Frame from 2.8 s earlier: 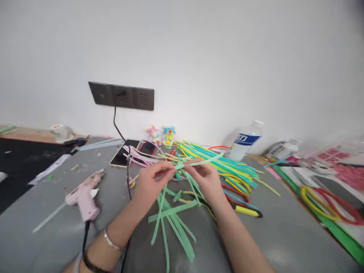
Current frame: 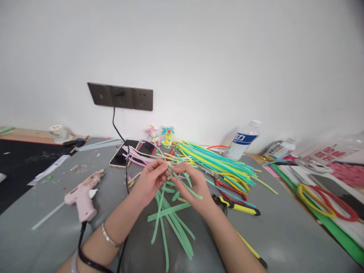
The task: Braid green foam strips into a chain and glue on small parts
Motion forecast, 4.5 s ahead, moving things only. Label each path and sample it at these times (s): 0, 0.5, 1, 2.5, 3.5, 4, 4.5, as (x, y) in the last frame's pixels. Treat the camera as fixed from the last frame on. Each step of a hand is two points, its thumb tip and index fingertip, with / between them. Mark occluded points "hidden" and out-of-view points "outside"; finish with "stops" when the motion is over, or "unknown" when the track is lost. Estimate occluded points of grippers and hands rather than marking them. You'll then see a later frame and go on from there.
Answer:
light green pipe cleaner: (180, 179) (183, 169) (182, 170) (180, 171) (176, 174) (173, 179) (182, 171)
left hand: (171, 163)/(166, 169) (174, 165)/(170, 170) (173, 173)/(175, 174) (182, 178)/(177, 182) (174, 166)/(168, 173) (172, 163)/(163, 174) (182, 175)/(177, 174)
right hand: (174, 177)/(172, 173) (181, 168)/(178, 167) (182, 168)/(180, 168) (177, 173)/(179, 179) (176, 174)/(172, 176) (175, 176)/(169, 178) (185, 167)/(187, 175)

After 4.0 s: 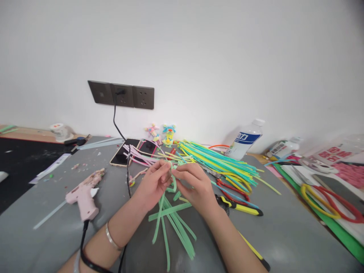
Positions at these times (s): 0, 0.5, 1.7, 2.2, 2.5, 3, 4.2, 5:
light green pipe cleaner: (174, 179) (183, 170) (182, 180) (182, 183) (184, 189) (182, 186) (179, 174) (178, 177)
left hand: (174, 162)/(164, 173) (184, 175)/(178, 173) (186, 185)/(185, 190) (185, 183)/(184, 189) (184, 196)/(185, 203) (185, 187)/(184, 193) (179, 181)/(182, 183) (184, 175)/(182, 182)
right hand: (177, 176)/(170, 177) (187, 166)/(189, 174) (182, 168)/(181, 170) (184, 172)/(183, 173) (188, 183)/(184, 182) (186, 174)/(188, 175) (181, 167)/(184, 170) (183, 168)/(181, 170)

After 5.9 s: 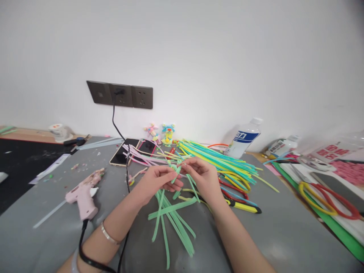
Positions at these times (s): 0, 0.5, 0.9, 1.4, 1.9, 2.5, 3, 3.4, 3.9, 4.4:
light green pipe cleaner: (176, 174) (174, 175) (175, 176) (177, 176) (178, 179) (178, 176) (178, 173) (177, 175) (177, 183) (173, 183)
light green pipe cleaner: hidden hidden hidden hidden hidden hidden hidden hidden (185, 171) (202, 165)
left hand: (181, 173)/(180, 180) (181, 172)/(179, 178) (180, 171)/(179, 178) (182, 173)/(182, 179) (182, 173)/(185, 181) (184, 177)/(184, 180) (183, 174)/(182, 179) (176, 176)/(178, 180) (174, 183)/(179, 182) (176, 174)/(180, 172)
right hand: (182, 165)/(183, 166) (177, 169)/(179, 168) (181, 171)/(177, 172) (179, 171)/(181, 169) (181, 172)/(184, 169) (179, 170)/(189, 170) (178, 168)/(194, 172) (183, 162)/(185, 163) (186, 179)/(191, 182) (193, 157)/(201, 172)

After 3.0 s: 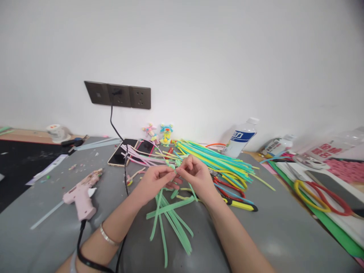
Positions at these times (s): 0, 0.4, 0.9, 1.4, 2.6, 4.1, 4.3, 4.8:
light green pipe cleaner: (175, 172) (175, 174) (175, 183) (170, 182) stops
light green pipe cleaner: hidden hidden (183, 170) (199, 165) (193, 165) (193, 159) (194, 160) (195, 153)
left hand: (180, 173)/(180, 179) (173, 175)/(176, 180) (172, 183)/(177, 181) (173, 173)/(178, 171) (176, 172)/(177, 166) (170, 164)/(170, 161) (169, 163)/(169, 160) (162, 156)/(163, 153)
right hand: (176, 168)/(191, 171) (181, 161)/(183, 163) (184, 178)/(189, 181) (190, 157)/(199, 171) (176, 168)/(180, 169) (217, 146)/(203, 149) (214, 146)/(204, 149) (235, 149)/(223, 146)

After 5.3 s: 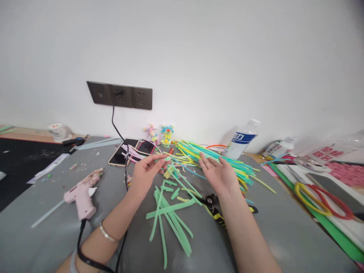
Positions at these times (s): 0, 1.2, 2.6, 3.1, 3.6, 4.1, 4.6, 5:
light green pipe cleaner: (188, 158) (180, 165) stops
left hand: (166, 159)/(167, 157) (174, 169)/(172, 168) (171, 168)/(174, 165) (173, 169)/(173, 167) stops
right hand: (217, 158)/(212, 152) (184, 163)/(184, 167) (181, 166)/(182, 167) (181, 167)/(182, 169) (183, 165)/(183, 168) stops

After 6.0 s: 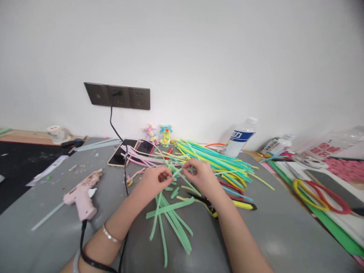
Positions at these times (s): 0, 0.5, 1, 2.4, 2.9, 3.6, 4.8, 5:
light green pipe cleaner: (177, 171) (172, 178) (173, 169) (174, 165) (174, 172) (174, 176) (180, 170) (181, 170)
left hand: (173, 179)/(172, 180) (175, 174)/(171, 182) (174, 169)/(167, 176) (170, 163)/(169, 166) (175, 169)/(175, 175) (175, 182)/(174, 186) (180, 182)/(179, 188) (180, 180)/(177, 187)
right hand: (185, 169)/(183, 172) (177, 175)/(175, 178) (177, 171)/(174, 174) (174, 168)/(170, 168) (176, 170)/(177, 173) (177, 172)/(178, 172) (173, 175)/(173, 178) (174, 172)/(175, 175)

